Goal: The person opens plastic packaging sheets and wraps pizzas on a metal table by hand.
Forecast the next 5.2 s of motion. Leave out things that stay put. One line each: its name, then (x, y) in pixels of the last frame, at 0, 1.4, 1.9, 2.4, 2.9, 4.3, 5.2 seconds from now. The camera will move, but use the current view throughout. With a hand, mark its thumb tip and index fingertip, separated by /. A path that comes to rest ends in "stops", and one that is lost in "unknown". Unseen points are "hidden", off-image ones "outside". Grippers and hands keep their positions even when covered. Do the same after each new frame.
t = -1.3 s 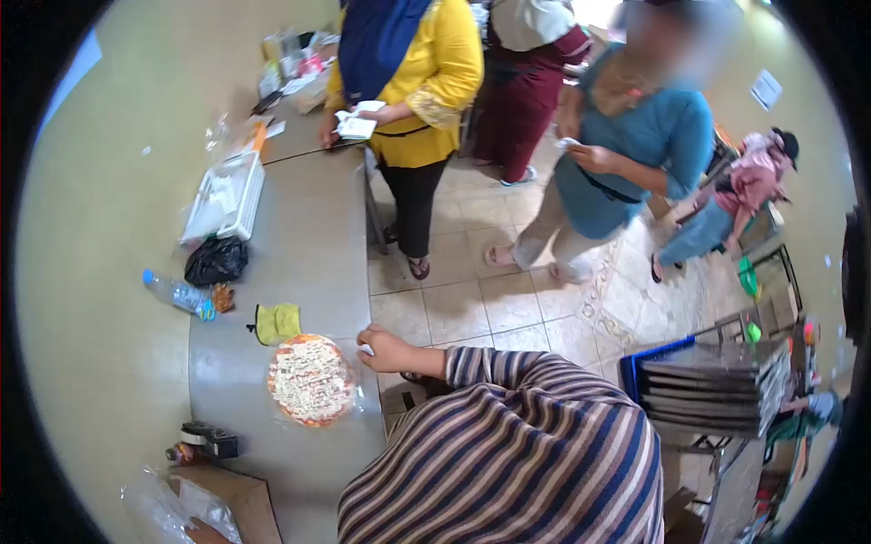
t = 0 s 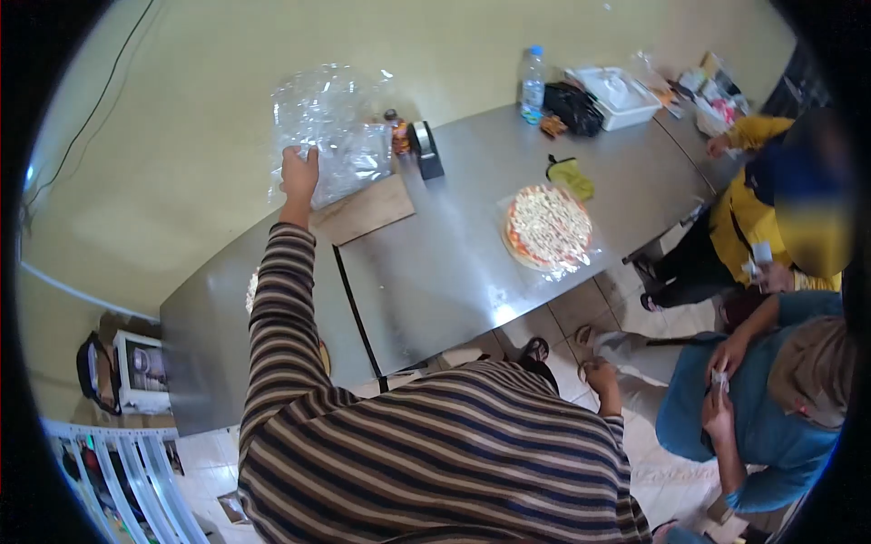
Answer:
bunch of clear plastic sheets: (329, 120) (358, 34) (389, 28) (367, 12) (303, 53) (352, 93) (356, 86)
long clear plastic sheet: hidden hidden (534, 124) (505, 76) (472, 86) (677, 319) (613, 322)
left hand: (314, 150)/(295, 148) outside outside outside outside (303, 126)/(301, 123) (597, 304)/(599, 300)
right hand: (585, 366)/(594, 362) (558, 283)/(567, 254) (543, 156)/(543, 144) (527, 218)/(559, 141) (575, 178)/(574, 158) (693, 328)/(697, 321) (650, 323)/(658, 311)

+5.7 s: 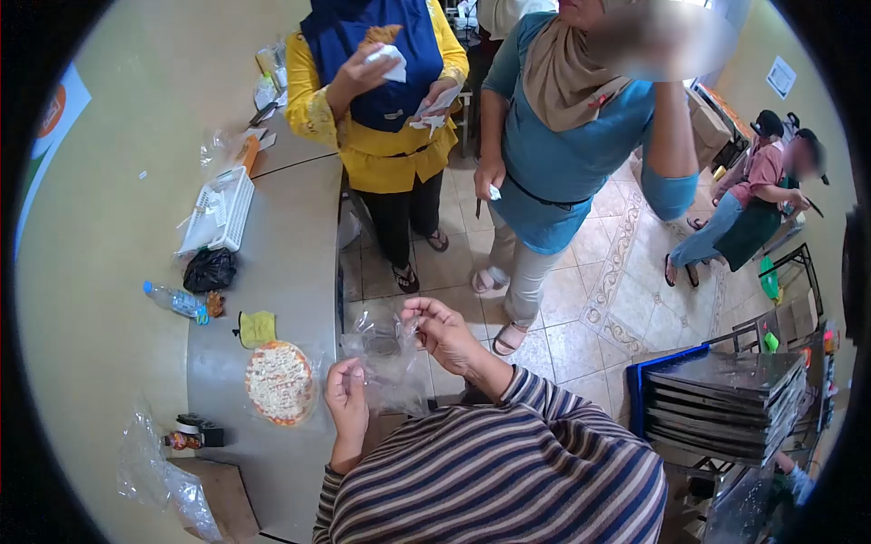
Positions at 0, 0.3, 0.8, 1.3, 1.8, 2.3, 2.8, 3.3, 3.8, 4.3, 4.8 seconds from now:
long clear plastic sheet: (385, 360) (411, 306) (429, 272) (437, 265) (421, 283) (419, 316) (422, 310) (426, 314) (431, 314) (431, 318) (425, 322)
left hand: (358, 371)/(357, 362) (382, 323)/(381, 316) (396, 286)/(393, 280) (380, 273)/(382, 285) (351, 289)/(364, 294) (350, 318)/(364, 329) (383, 322)/(372, 315) (366, 316)/(374, 315) (377, 302)/(384, 308) (403, 313)/(370, 294) (378, 304)/(383, 302)
right hand: (417, 320)/(407, 305) (430, 286)/(425, 258) (445, 244)/(438, 234) (464, 215)/(452, 217) (453, 232)/(447, 232) (456, 261)/(446, 259) (460, 259)/(458, 255) (463, 255)/(455, 260) (462, 258)/(456, 266) (461, 273)/(457, 269) (446, 259)/(443, 261)

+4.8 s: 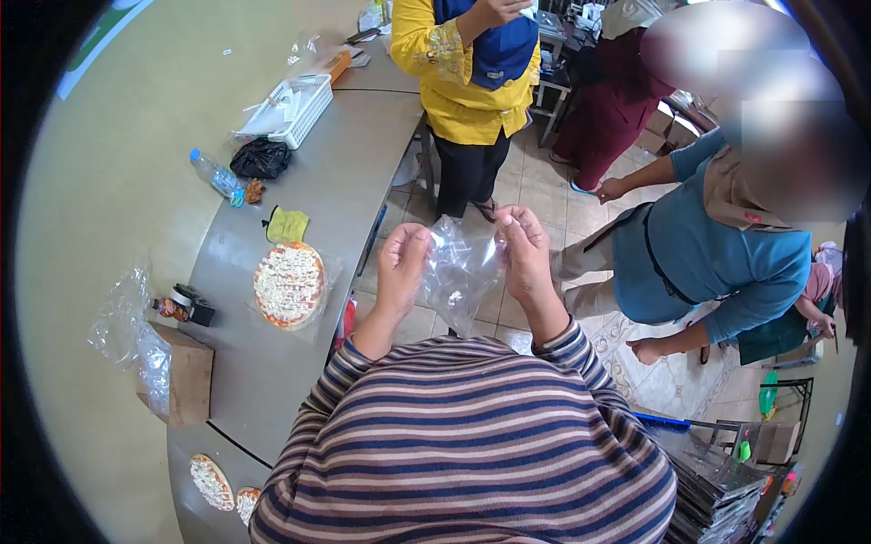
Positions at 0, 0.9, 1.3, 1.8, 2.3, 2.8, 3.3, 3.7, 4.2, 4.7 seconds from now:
long clear plastic sheet: (461, 269) (442, 226) (443, 242) (441, 235) (438, 220) (423, 223) (413, 250) (404, 257) (381, 237) (345, 251)
left hand: (425, 234)/(429, 235) (321, 187)/(344, 203) (278, 214)/(303, 228) (311, 235)/(290, 225) (276, 246)/(261, 240) (250, 260)/(232, 258) (240, 276)/(236, 268) (225, 290)/(216, 284) (194, 295)/(192, 290) (160, 326)/(165, 325)
right hand: (505, 218)/(501, 219) (547, 169)/(540, 191) (590, 179)/(579, 194) (600, 193)/(599, 181) (606, 196)/(611, 192) (599, 197)/(608, 189) (577, 214)/(581, 198) (560, 220)/(567, 210) (544, 188)/(547, 183) (519, 165)/(515, 170)

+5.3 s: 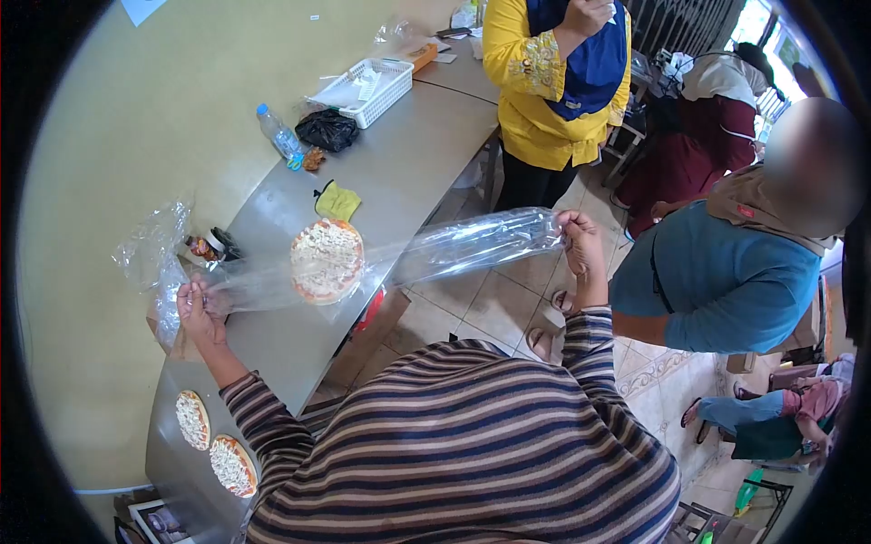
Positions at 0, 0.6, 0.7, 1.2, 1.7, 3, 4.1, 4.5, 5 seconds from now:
long clear plastic sheet: (392, 264) (401, 251) (393, 250) (328, 355) (259, 364) (270, 377) (269, 367) (260, 342) (264, 288)
left hand: (194, 285)/(188, 281) (207, 289)/(195, 268) (214, 296)/(198, 271) (221, 396)/(212, 382) (210, 402)/(199, 390) (215, 390)/(209, 372) (230, 397)/(215, 387) (203, 345)/(194, 337) (275, 229)/(281, 234)
right hand: (564, 223)/(563, 217) (552, 239)/(564, 198) (551, 235)/(561, 197) (439, 246)/(433, 235) (370, 235)/(367, 229) (356, 361)/(353, 368) (328, 324)/(337, 280) (323, 286)/(318, 261) (306, 253)/(301, 241)

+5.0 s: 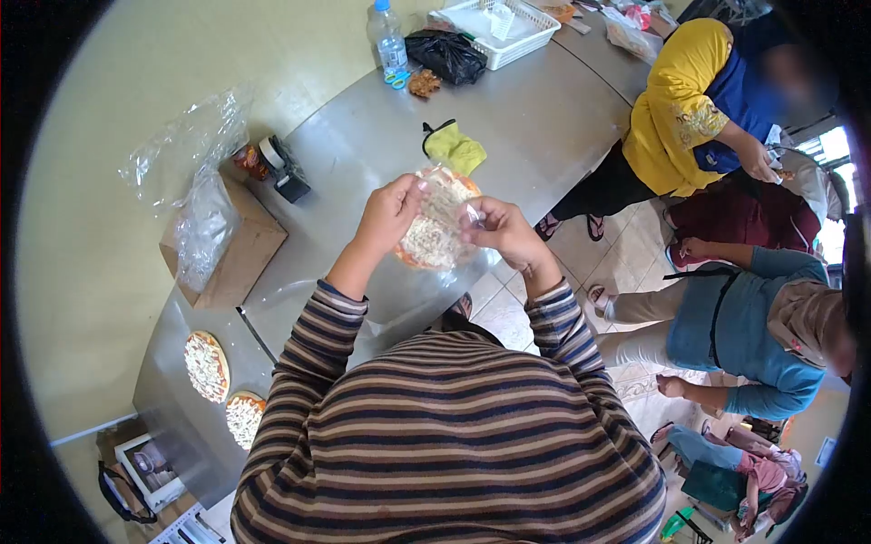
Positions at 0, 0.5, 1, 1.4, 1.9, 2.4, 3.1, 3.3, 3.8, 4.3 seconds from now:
long clear plastic sheet: (388, 265) (393, 259) (380, 269) (362, 283) (378, 280) (381, 271) (375, 272) (387, 270) (380, 269) (378, 275)
left hand: (423, 187)/(423, 194) (433, 169)/(429, 175) (414, 171)/(391, 133) (340, 306)/(318, 286) (344, 314)/(308, 287) (354, 327)/(310, 287) (353, 332)/(307, 289) unknown
right hand: (466, 235)/(460, 215) (493, 220)/(496, 213) (500, 197)/(503, 192) (471, 207)/(470, 180) (490, 206)/(477, 183) (537, 183)/(545, 160) (497, 197)/(496, 187) (539, 184)/(539, 175) (495, 198)/(498, 192) (530, 195)/(530, 187)

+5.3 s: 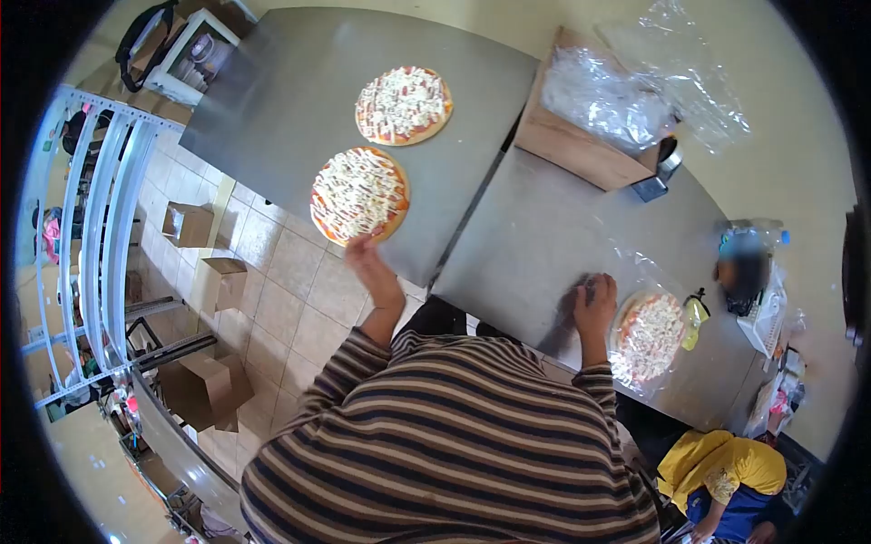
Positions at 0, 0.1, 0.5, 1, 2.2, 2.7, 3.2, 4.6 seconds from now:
pizza with cheese and sauce stripes: (359, 197) (359, 197) (359, 198) (348, 198) (518, 190) (594, 263) (595, 272) (602, 285)
left hand: (373, 243)/(364, 235) (323, 252)/(330, 250) (303, 245)/(330, 236) (302, 229)/(321, 211) (506, 188)/(521, 199) (582, 229)/(593, 241) (585, 243)/(597, 253) (486, 182)/(470, 162)
right hand: (582, 289)/(600, 273) (582, 288)/(601, 273) (567, 293)/(594, 276) (572, 292)/(598, 277) (528, 304)/(555, 295) (530, 328)/(553, 310) (536, 333)/(554, 313) (568, 350)/(577, 344)

